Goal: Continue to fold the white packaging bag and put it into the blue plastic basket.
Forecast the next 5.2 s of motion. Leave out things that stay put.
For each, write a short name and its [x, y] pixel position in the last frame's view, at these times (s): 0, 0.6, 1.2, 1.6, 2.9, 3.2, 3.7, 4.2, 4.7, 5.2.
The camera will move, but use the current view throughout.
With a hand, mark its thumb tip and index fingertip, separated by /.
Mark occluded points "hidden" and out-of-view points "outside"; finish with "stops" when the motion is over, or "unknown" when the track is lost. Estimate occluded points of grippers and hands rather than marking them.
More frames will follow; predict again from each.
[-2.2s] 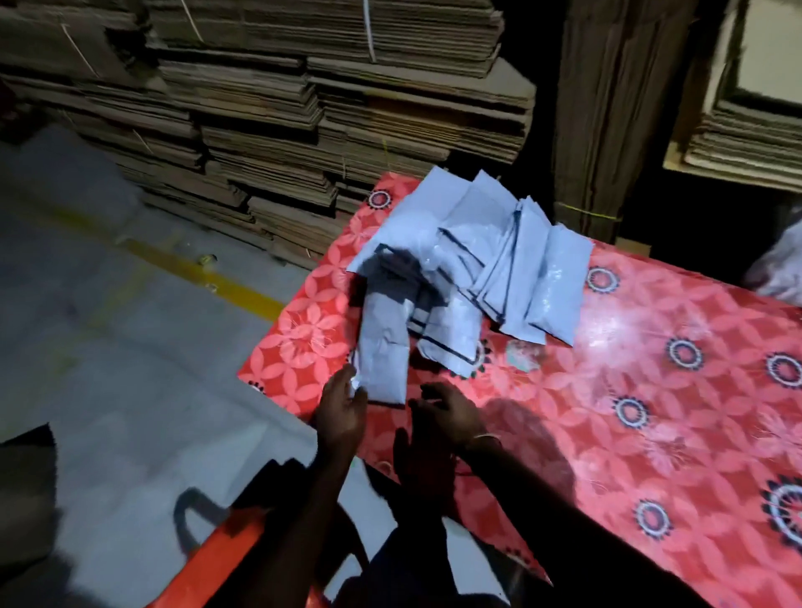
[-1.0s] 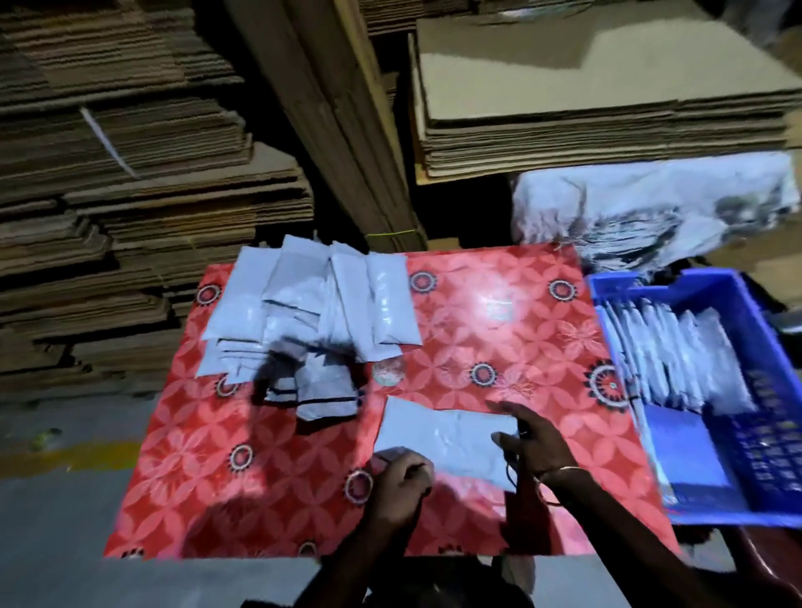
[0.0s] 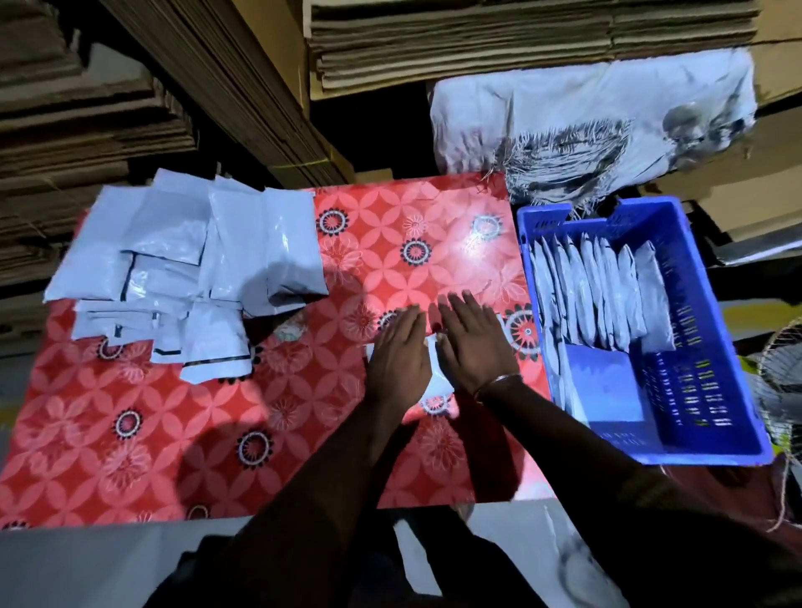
white packaging bag: [436, 364] [442, 356] [441, 354] [441, 356] [442, 355] [448, 354] [447, 351] [447, 349] [442, 354] [443, 357]
left hand: [418, 341]/[418, 314] [424, 332]/[410, 299] [423, 329]/[410, 300] [420, 331]/[407, 298] [416, 405]/[407, 387] [427, 358]/[427, 340] [435, 350]/[430, 315] [432, 347]/[427, 313] [421, 360]/[409, 329] [382, 392]/[366, 355]
right hand: [443, 336]/[444, 304] [435, 331]/[435, 299] [438, 329]/[435, 299] [437, 330]/[436, 299] [484, 398]/[498, 374] [470, 345]/[469, 321] [446, 350]/[443, 317] [446, 349]/[444, 317] [461, 355]/[468, 319] [486, 363]/[502, 320]

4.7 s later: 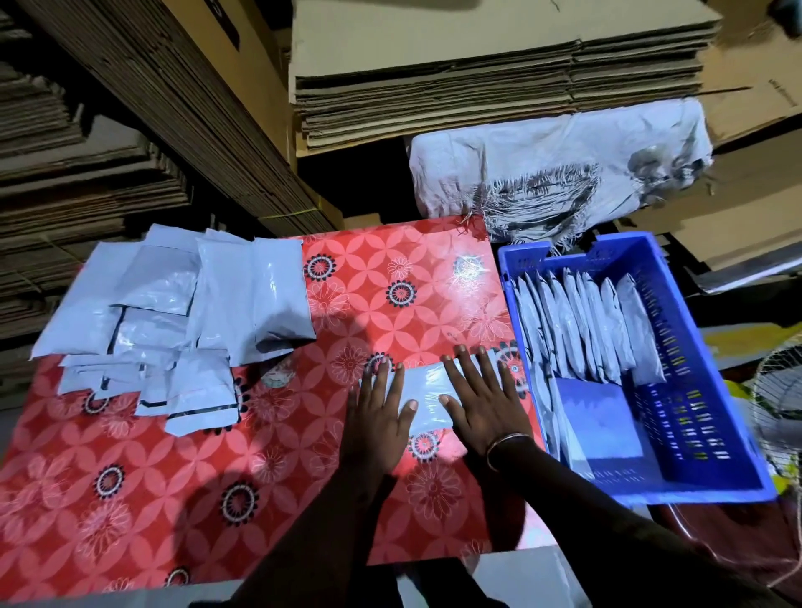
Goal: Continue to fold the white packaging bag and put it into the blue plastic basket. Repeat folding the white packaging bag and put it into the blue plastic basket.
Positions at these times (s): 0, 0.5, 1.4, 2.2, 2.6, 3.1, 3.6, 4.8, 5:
white packaging bag: [430, 396] [429, 395] [440, 415] [511, 433] [550, 463] [589, 426] [551, 433] [532, 441] [536, 439]
left hand: [409, 403]/[396, 371] [370, 437]/[354, 400] [434, 440]/[416, 422] [514, 482]/[513, 454] [536, 504]/[539, 487] [556, 452]/[557, 443] [589, 417]/[587, 413] [569, 436]/[570, 424] [570, 439]/[572, 427]
right hand: [449, 397]/[454, 359] [473, 404]/[487, 358] [471, 437]/[473, 418] [524, 429]/[536, 405] [555, 466]/[568, 446] [600, 412]/[603, 404] [571, 405]/[567, 403] [555, 417]/[559, 424] [561, 417]/[558, 429]

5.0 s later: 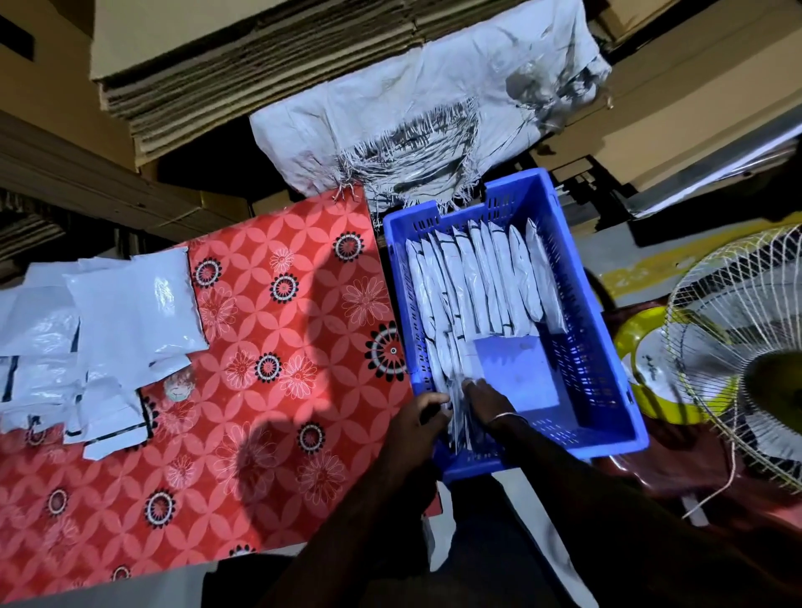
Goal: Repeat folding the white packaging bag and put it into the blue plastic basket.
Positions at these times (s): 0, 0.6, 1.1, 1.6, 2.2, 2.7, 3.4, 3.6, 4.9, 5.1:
white packaging bag: [167, 303] [167, 303] [167, 303] [167, 303] [167, 303] [167, 303] [169, 306] [168, 308] [274, 419] [270, 422]
left hand: [444, 413]/[448, 401] [422, 409]/[421, 397] [302, 455]/[310, 437] [149, 565]/[176, 540] [157, 474]/[169, 461] [151, 388]/[157, 375] [151, 356]/[157, 349] [148, 359]/[144, 350] [207, 444]/[218, 434] [218, 441]/[221, 434]
right hand: [465, 381]/[471, 389] [454, 343]/[459, 362] [323, 406]/[337, 407] [175, 515]/[204, 499] [187, 432]/[200, 434] [137, 323]/[156, 321] [126, 252]/[139, 255] [114, 261]/[143, 264] [312, 418]/[324, 418] [304, 424]/[312, 440]

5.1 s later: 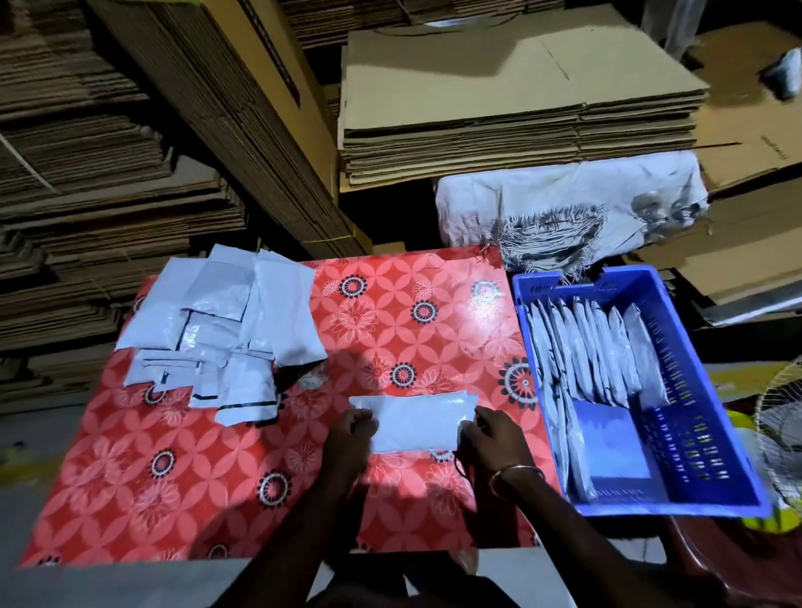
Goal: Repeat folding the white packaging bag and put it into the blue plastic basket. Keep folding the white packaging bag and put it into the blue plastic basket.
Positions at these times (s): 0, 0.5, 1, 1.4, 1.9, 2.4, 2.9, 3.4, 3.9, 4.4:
white packaging bag: [414, 422] [407, 424] [414, 426] [416, 427] [416, 425] [417, 425] [416, 427] [417, 431] [420, 383] [418, 392]
left hand: [379, 424]/[377, 420] [376, 407]/[373, 393] [396, 404]/[389, 376] [398, 401]/[385, 372] [399, 401]/[386, 372] [398, 400]/[386, 371] [376, 410]/[369, 381] [387, 436]/[376, 401] [377, 401]/[377, 391] [403, 369]/[399, 348]
right hand: [465, 423]/[481, 436] [452, 399]/[456, 382] [412, 403]/[415, 374] [412, 401]/[414, 371] [412, 400]/[414, 373] [412, 400]/[413, 372] [445, 405]/[453, 372] [447, 426]/[452, 403] [461, 395]/[461, 386] [430, 366]/[431, 344]

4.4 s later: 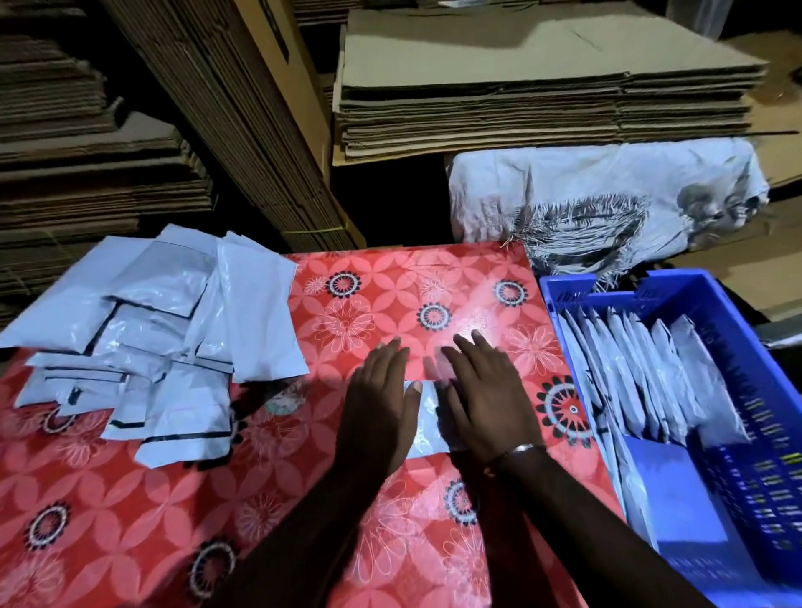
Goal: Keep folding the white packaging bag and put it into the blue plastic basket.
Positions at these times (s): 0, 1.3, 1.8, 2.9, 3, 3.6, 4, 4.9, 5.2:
white packaging bag: [429, 419] [434, 417] [428, 417] [433, 424] [433, 422] [456, 444] [465, 490] [736, 508] [769, 442]
left hand: [412, 386]/[405, 357] [414, 393]/[408, 360] [395, 402]/[383, 365] [338, 438]/[332, 402] [340, 430]/[335, 408] [433, 470]/[413, 427] [448, 510]/[435, 467] [698, 558]/[691, 491] [729, 438]/[712, 414]
right hand: [451, 382]/[449, 352] [434, 391]/[430, 361] [464, 401]/[472, 358] [514, 428]/[519, 389] [519, 428]/[524, 392] [456, 469]/[476, 435] [479, 478]/[492, 454] [686, 479]/[694, 457] [713, 447]/[730, 416]

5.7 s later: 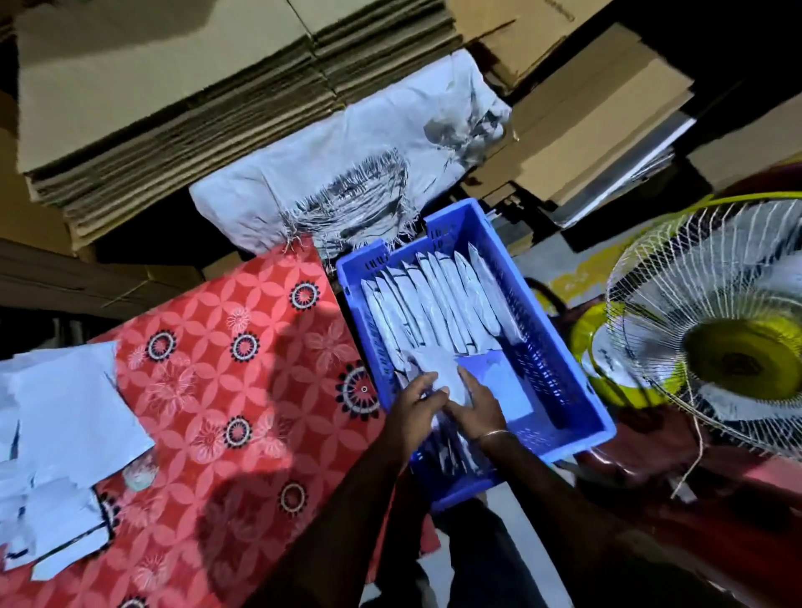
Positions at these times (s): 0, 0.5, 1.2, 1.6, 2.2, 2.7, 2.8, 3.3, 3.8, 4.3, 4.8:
white packaging bag: [81, 414] [81, 414] [81, 414] [81, 414] [81, 414] [84, 411] [90, 410] [164, 435] [261, 468] [251, 478] [267, 470]
left hand: [453, 391]/[445, 378] [465, 381]/[450, 379] [446, 386]/[453, 392] [326, 448]/[326, 450] [128, 515]/[138, 509] [64, 491]/[95, 465] [79, 488]/[85, 468] [93, 504]/[94, 495] [193, 515]/[188, 496] [187, 490]/[183, 454] [214, 483]/[200, 443]
right hand: [440, 400]/[459, 376] [450, 398]/[457, 374] [454, 403]/[467, 396] [349, 400]/[350, 403] [111, 470]/[127, 465] [38, 399]/[15, 369] [34, 389]/[20, 369] [147, 372]/[151, 368] [288, 446]/[296, 429] [216, 479]/[207, 449] [230, 476]/[224, 438]

